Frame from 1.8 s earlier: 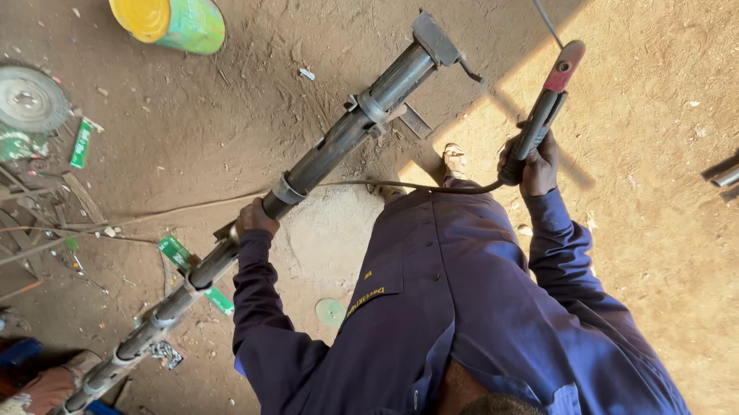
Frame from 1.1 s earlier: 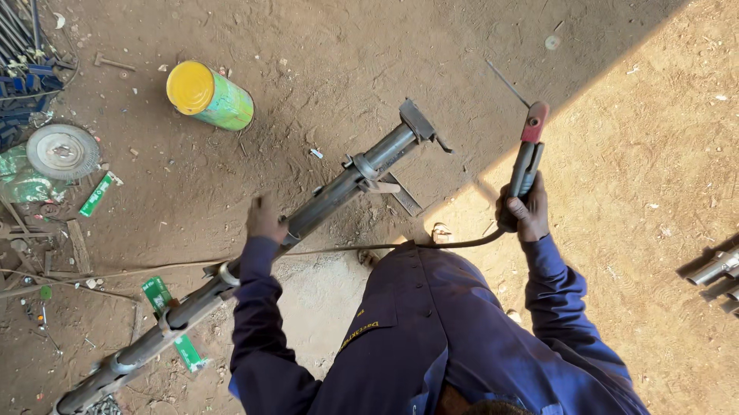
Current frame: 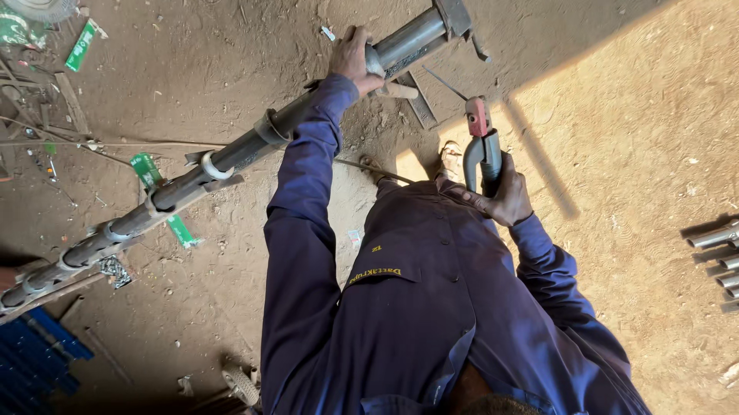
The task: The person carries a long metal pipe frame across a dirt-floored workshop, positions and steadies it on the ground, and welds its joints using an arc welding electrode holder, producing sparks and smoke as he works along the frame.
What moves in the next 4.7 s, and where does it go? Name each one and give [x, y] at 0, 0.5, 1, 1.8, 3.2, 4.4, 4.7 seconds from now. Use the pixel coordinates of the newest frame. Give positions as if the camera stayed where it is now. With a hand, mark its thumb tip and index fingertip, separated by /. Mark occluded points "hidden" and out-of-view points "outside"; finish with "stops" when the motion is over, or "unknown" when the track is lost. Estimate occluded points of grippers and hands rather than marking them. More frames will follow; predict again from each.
red and black electrode holder: [483, 148] [463, 141] [464, 133] [459, 113] [477, 102] [456, 144] [454, 144]
left hand: [382, 79]/[370, 34] [386, 83]/[379, 44] [391, 79]/[380, 37] [396, 69]/[380, 24] [403, 62]/[387, 14] [390, 74]/[371, 26] [386, 74]/[372, 28]
right hand: [462, 194]/[493, 156] [441, 185]/[476, 148] [442, 175]/[478, 141] [442, 156]/[477, 130] [456, 142]/[485, 131] [440, 188]/[467, 159] [437, 188]/[465, 157]

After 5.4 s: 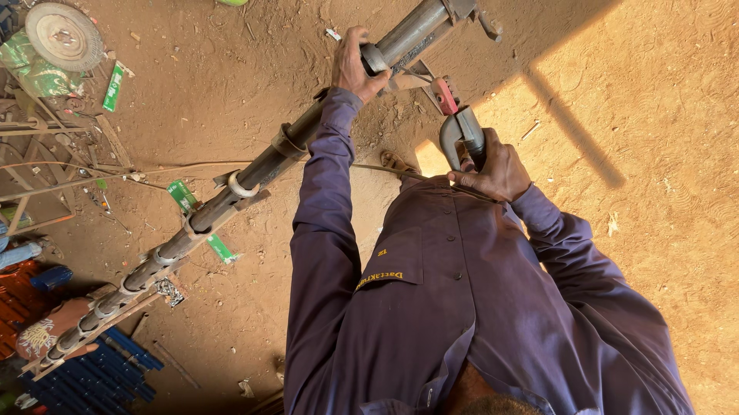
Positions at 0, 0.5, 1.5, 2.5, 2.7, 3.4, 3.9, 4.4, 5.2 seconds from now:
red and black electrode holder: [460, 129] [458, 121] [458, 113] [502, 117] [509, 110] [493, 98] outside outside outside
black welding cable: [375, 168] [375, 168] [375, 168] [375, 168] [375, 168] [422, 188] [419, 168] [467, 148] [471, 138]
left hand: [388, 65]/[368, 23] [384, 59]/[364, 21] [385, 53]/[367, 13] [383, 60]/[366, 33] [386, 65]/[368, 34] [427, 185]/[425, 164] [407, 167]/[390, 164] [444, 166]/[425, 159] [448, 158]/[426, 152]
right hand: [449, 177]/[473, 141] [448, 170]/[476, 133] [451, 163]/[477, 126] [485, 172]/[508, 134] [490, 164]/[511, 122] [489, 166]/[484, 107] [506, 53]/outside outside outside

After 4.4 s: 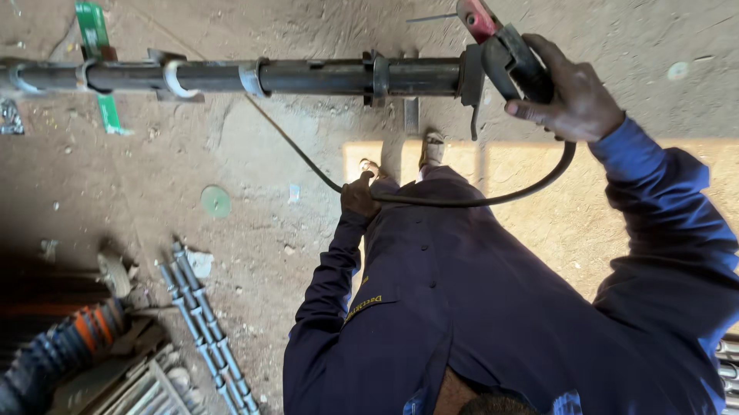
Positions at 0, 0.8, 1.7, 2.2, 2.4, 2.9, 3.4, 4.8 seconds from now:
red and black electrode holder: [508, 58] [491, 61] [489, 56] [489, 52] [494, 61] [446, 151] [428, 152] [422, 145]
black welding cable: [404, 199] [413, 197] [414, 201] [412, 202] [401, 206] [343, 215] [334, 226] [323, 227]
left hand: [380, 191]/[370, 175] [386, 190]/[373, 176] [388, 184]/[376, 165] [396, 187]/[378, 168] [381, 190]/[371, 170] [323, 201]/[316, 183] [318, 212]/[310, 195] [315, 205]/[308, 189]
right hand: [507, 108]/[525, 36] [498, 96]/[498, 47] [497, 89]/[495, 41] [496, 87]/[500, 41] [497, 106]/[514, 45] [421, 191]/[472, 145] [401, 189]/[453, 148] [397, 179]/[446, 136]

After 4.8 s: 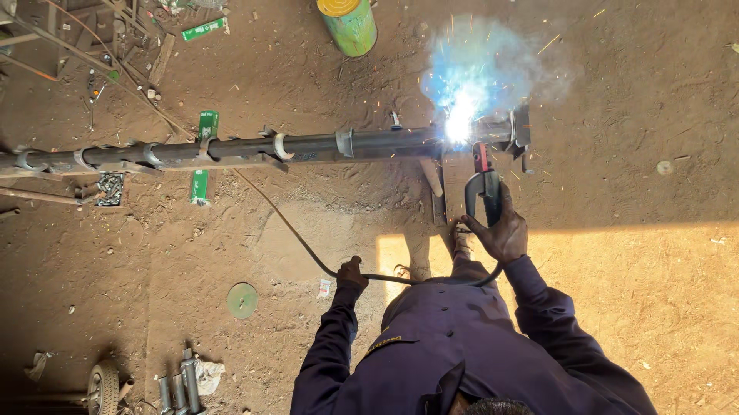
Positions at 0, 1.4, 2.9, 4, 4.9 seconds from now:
red and black electrode holder: [484, 188] [485, 187] [422, 166] [300, 201] [302, 205]
black welding cable: [387, 278] [388, 278] [348, 211] stops
left hand: [366, 274]/[360, 259] [366, 273]/[360, 257] [353, 271]/[336, 269] [138, 204]/[131, 203] [144, 154]/[140, 152]
right hand: [463, 219]/[504, 180] [466, 218]/[506, 182] [418, 201]/[429, 151] [299, 232]/[307, 188] [288, 238]/[320, 191]

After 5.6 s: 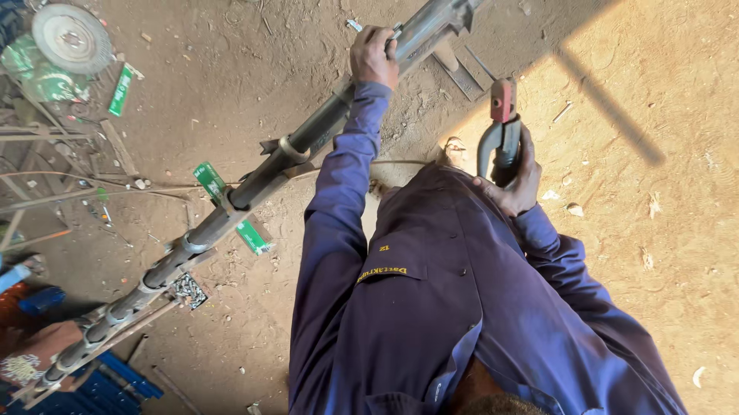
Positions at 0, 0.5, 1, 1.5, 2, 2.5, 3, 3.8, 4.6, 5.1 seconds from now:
red and black electrode holder: [502, 133] [493, 125] [435, 114] [393, 121] [384, 121] [371, 121] [388, 117] [386, 117] [384, 112] [395, 102]
left hand: [394, 36]/[392, 30] [389, 36]/[387, 29] [313, 97]/[305, 85] [283, 136]/[270, 126] [293, 135]/[281, 127] [292, 136]/[282, 130] [293, 134]/[285, 128] [292, 137]/[284, 131] [294, 134]/[286, 128] [302, 128]/[293, 122]
right hand: [472, 178]/[522, 121] [467, 172]/[512, 113] [438, 150]/[461, 110] [388, 154]/[414, 127] [380, 152]/[404, 128] [371, 151]/[382, 132] [382, 147]/[408, 125] [381, 147]/[405, 124] [380, 142]/[401, 117] [389, 132]/[413, 105]

